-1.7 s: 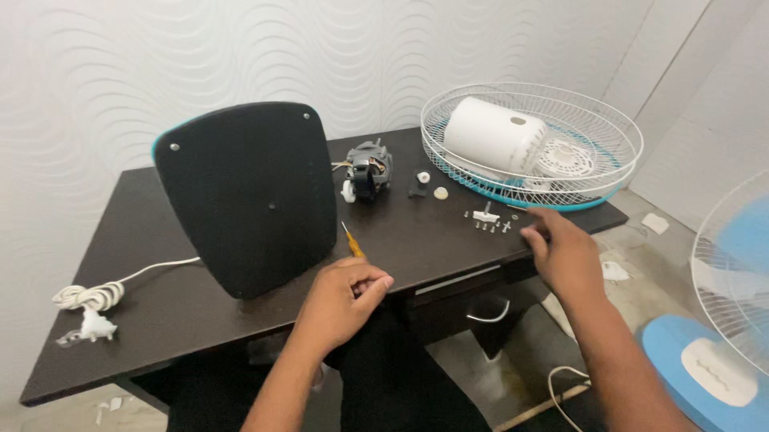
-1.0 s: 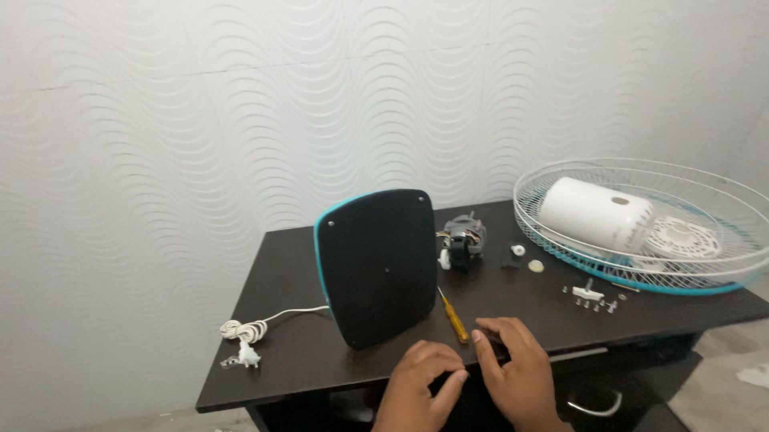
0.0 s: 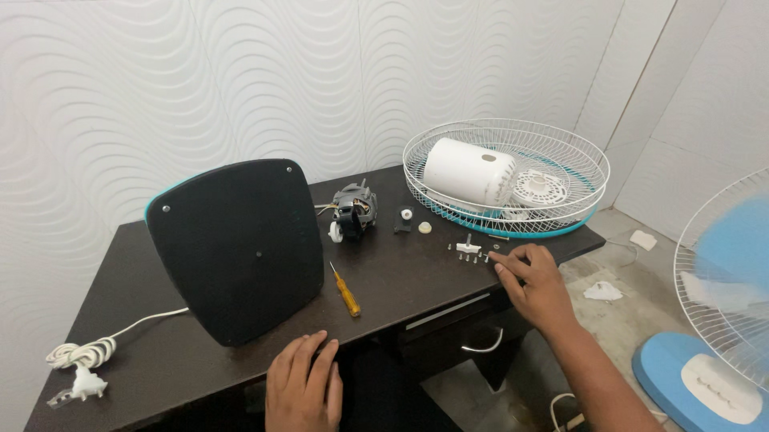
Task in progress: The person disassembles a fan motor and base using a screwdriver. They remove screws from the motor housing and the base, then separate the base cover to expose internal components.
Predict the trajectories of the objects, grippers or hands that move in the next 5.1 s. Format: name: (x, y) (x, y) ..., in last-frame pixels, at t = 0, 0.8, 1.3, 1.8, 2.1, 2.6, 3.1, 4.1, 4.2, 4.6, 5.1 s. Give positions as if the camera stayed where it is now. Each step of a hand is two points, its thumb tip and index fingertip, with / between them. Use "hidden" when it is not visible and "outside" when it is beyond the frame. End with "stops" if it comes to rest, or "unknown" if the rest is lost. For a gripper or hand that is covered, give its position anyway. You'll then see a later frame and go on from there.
right hand: (499, 269)/(494, 254) (498, 271)/(490, 252) (491, 262)/(495, 247) (504, 252)/(506, 247) (497, 255)/(498, 246) (495, 261)/(495, 248) (488, 266)/(485, 255) stops

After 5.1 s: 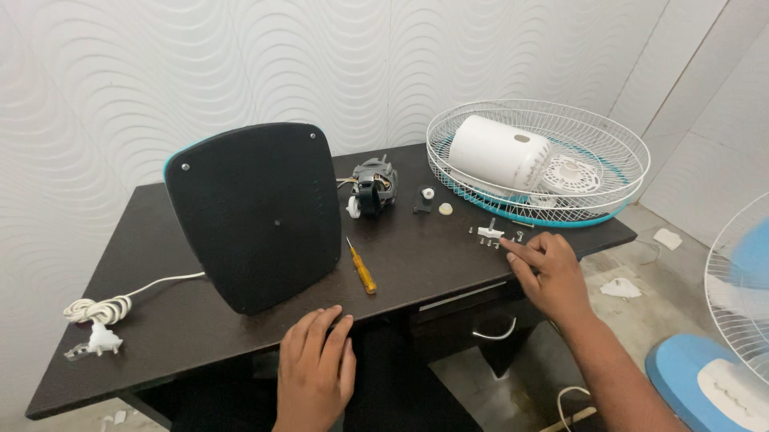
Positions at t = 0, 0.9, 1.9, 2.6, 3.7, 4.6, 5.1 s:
small silver screw: hidden hidden hidden (498, 253) (498, 253) (449, 205) (453, 211)
right hand: (512, 259)/(505, 242) (513, 256)/(505, 241) (515, 255)/(495, 235) (514, 254)/(496, 236) (479, 243)/(481, 237) (452, 208)/(448, 199) (462, 223)/(453, 210)

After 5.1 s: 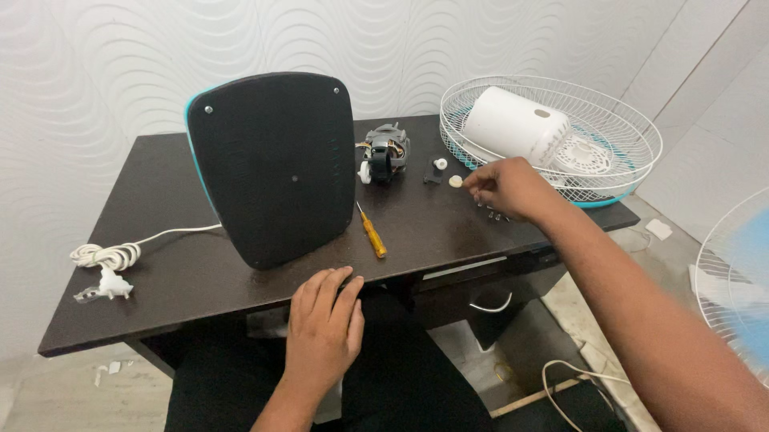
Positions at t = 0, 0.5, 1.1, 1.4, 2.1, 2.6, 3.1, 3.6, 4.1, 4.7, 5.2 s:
black fan base with teal rim: (274, 166) (274, 166) (274, 166) (274, 166) (274, 166) (274, 166) (274, 166) (274, 166) (274, 166) (274, 166) (285, 177)
small silver screw: (466, 186) (470, 199) (474, 214) stops
left hand: (357, 307)/(358, 282) (358, 308)/(359, 282) (355, 306)/(356, 279) (356, 305)/(357, 279) (355, 304)/(357, 278) (354, 305)/(356, 278) (355, 306)/(355, 279) (357, 304)/(357, 279) (355, 307)/(357, 279) (345, 289)/(341, 259) (288, 124)/(243, 107)
right hand: (476, 199)/(467, 185) (472, 211)/(462, 195) (518, 204)/(518, 194) (513, 228)/(509, 211) (521, 231)/(522, 217) (514, 227)/(519, 223) (507, 228)/(511, 225) (559, 222)/(557, 214) (543, 224)/(538, 212) (398, 237)/(400, 230) (379, 231)/(390, 233)

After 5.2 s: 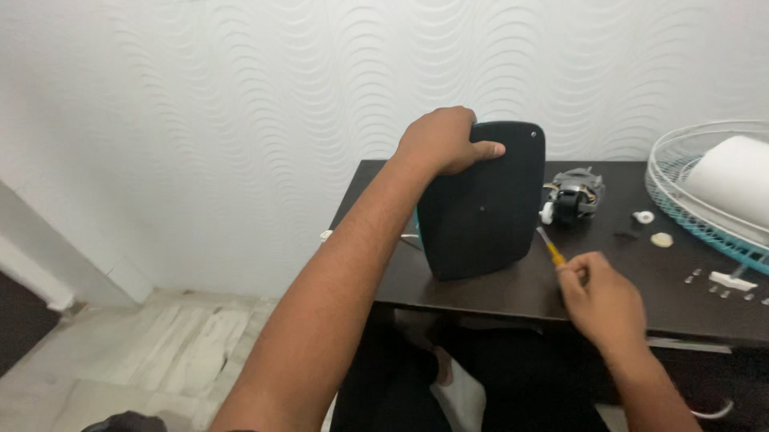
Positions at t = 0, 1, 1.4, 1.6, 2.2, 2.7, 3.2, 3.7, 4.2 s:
black fan base with teal rim: (481, 202) (487, 224) (489, 225) (486, 217) (491, 227) (488, 223) (487, 226) (486, 222) (480, 217)
yellow-handled screwdriver: (556, 256) (463, 320) (464, 325) (468, 324) (467, 318) (465, 315) (467, 318) (463, 313) (473, 307)
silver base screw: (439, 141) (439, 141) (439, 141) (439, 141) (441, 291) (441, 290) (440, 292) (436, 289) (442, 287)
left hand: (501, 157)/(463, 140) (443, 245)/(441, 244) (453, 254)/(442, 243) (452, 251)/(445, 243) (457, 256)/(450, 250) (455, 256)/(446, 247) stops
right hand: (564, 270)/(575, 275) (481, 333)/(466, 316) (478, 328)/(460, 317) (486, 325)/(462, 318) (478, 325)/(473, 314) (474, 311)/(459, 321) (461, 321)/(475, 299) (454, 311)/(469, 295) (458, 309)/(481, 308)

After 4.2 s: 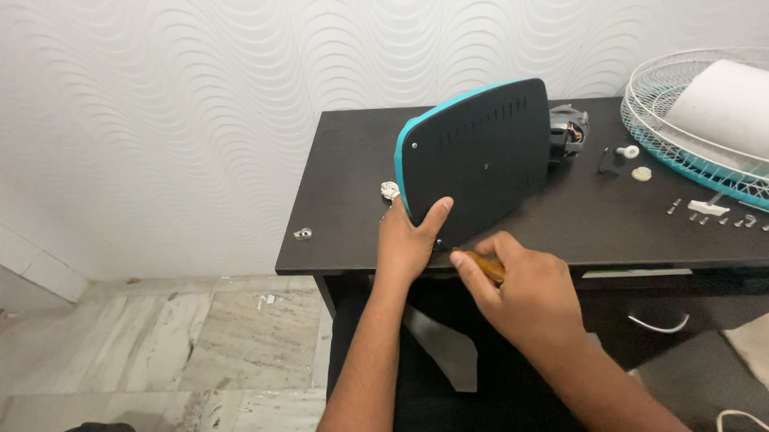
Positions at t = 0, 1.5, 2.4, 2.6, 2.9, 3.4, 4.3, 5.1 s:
yellow-handled screwdriver: (475, 259) (466, 250) (475, 260) (492, 256) (477, 238) (456, 245) (459, 242) (574, 230)
silver base screw: (440, 242) (439, 234) (438, 234) (439, 234) (439, 234) (437, 236) (438, 235) (561, 170)
left hand: (448, 201)/(429, 198) (435, 219)/(430, 192) (435, 219)/(429, 192) (434, 217)/(428, 189) (437, 217)/(430, 191) (434, 218)/(431, 195) (435, 217)/(429, 188) (431, 223)/(424, 186)
right hand: (461, 263)/(484, 259) (468, 266)/(462, 251) (460, 265)/(466, 250) (476, 247)/(485, 250) (460, 234)/(466, 236) (439, 240)/(445, 232) (438, 237)/(451, 238) (567, 169)/(566, 177)

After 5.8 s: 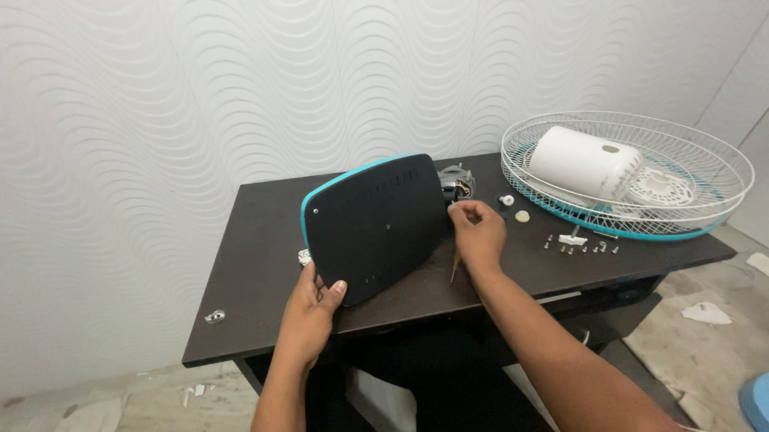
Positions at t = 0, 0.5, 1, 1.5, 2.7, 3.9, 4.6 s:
yellow-handled screwdriver: (457, 258) (469, 246) stops
silver base screw: (452, 206) (543, 245) (619, 250) (588, 250) (574, 246) (583, 243) (583, 243)
left hand: (343, 283)/(333, 255) (347, 278)/(342, 259) (344, 278)/(337, 273) (340, 278)/(332, 268) (342, 274)/(330, 252) stops
right hand: (454, 207)/(456, 208) (545, 249)/(547, 248) (630, 254)/(630, 249) (586, 259)/(595, 246) (579, 248)/(583, 244) (619, 242)/(626, 230) (589, 254)/(595, 245)

